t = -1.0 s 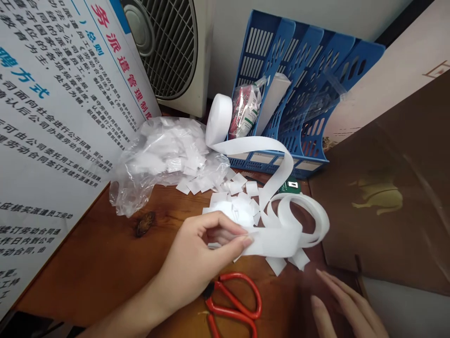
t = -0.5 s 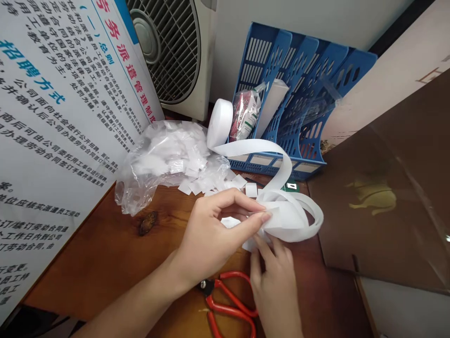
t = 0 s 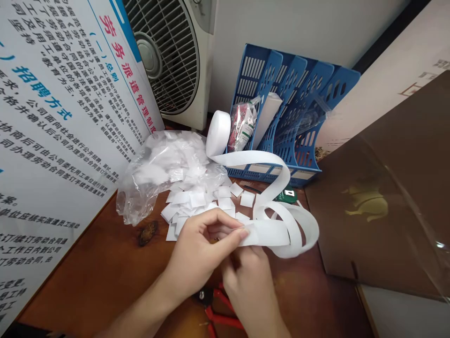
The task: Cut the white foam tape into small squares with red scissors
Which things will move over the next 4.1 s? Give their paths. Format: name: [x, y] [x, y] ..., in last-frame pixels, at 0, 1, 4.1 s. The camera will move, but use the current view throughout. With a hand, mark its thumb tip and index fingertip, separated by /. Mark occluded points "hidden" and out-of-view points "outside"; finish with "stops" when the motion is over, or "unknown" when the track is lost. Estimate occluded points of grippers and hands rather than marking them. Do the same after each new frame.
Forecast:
long white foam tape strip: [285, 223] [275, 242] [259, 240]
small white tape square: hidden [231, 273] [219, 278]
left hand: [249, 232]/[244, 234] [239, 276]/[233, 268] [226, 270]/[228, 271]

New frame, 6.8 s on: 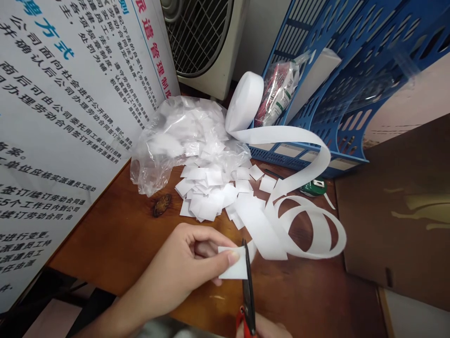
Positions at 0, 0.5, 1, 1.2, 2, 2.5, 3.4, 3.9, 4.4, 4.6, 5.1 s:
long white foam tape strip: [281, 225] [286, 236] [286, 236] [293, 212] [308, 205] [326, 203] [320, 202] [322, 204] [324, 207] [323, 208] [317, 210]
small white tape square: [233, 263] [198, 232] [217, 216] [220, 216] [213, 194] hidden hidden hidden hidden hidden hidden
small white tape square: hidden hidden hidden hidden hidden hidden hidden [192, 191] [227, 233] [241, 245] [248, 240]
left hand: [241, 253]/[240, 258] [204, 227]/[201, 224] [219, 212]/[218, 210] [221, 211]/[223, 207] [214, 192]/[207, 192] [204, 183]/[206, 180] [204, 189]/[200, 190] [202, 190]/[198, 192] [227, 223]/[229, 229] [238, 238]/[241, 243] [253, 240]/[253, 222]

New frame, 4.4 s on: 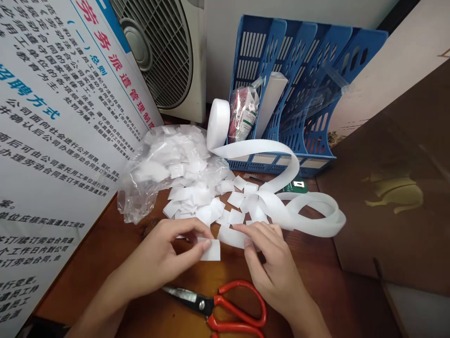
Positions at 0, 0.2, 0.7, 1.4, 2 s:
long white foam tape strip: [285, 210] [282, 211] [276, 214] [276, 210] [281, 211]
small white tape square: [210, 250] [224, 259] [231, 253] [228, 246] [228, 240]
left hand: [209, 240]/[211, 245] [221, 253]/[224, 258] [236, 253]/[236, 234] [233, 244]/[237, 237] [231, 239]/[233, 230]
right hand: [250, 242]/[234, 232] [248, 248]/[230, 243] [243, 248]/[236, 251] [242, 245]/[234, 235] [234, 248]/[230, 229]

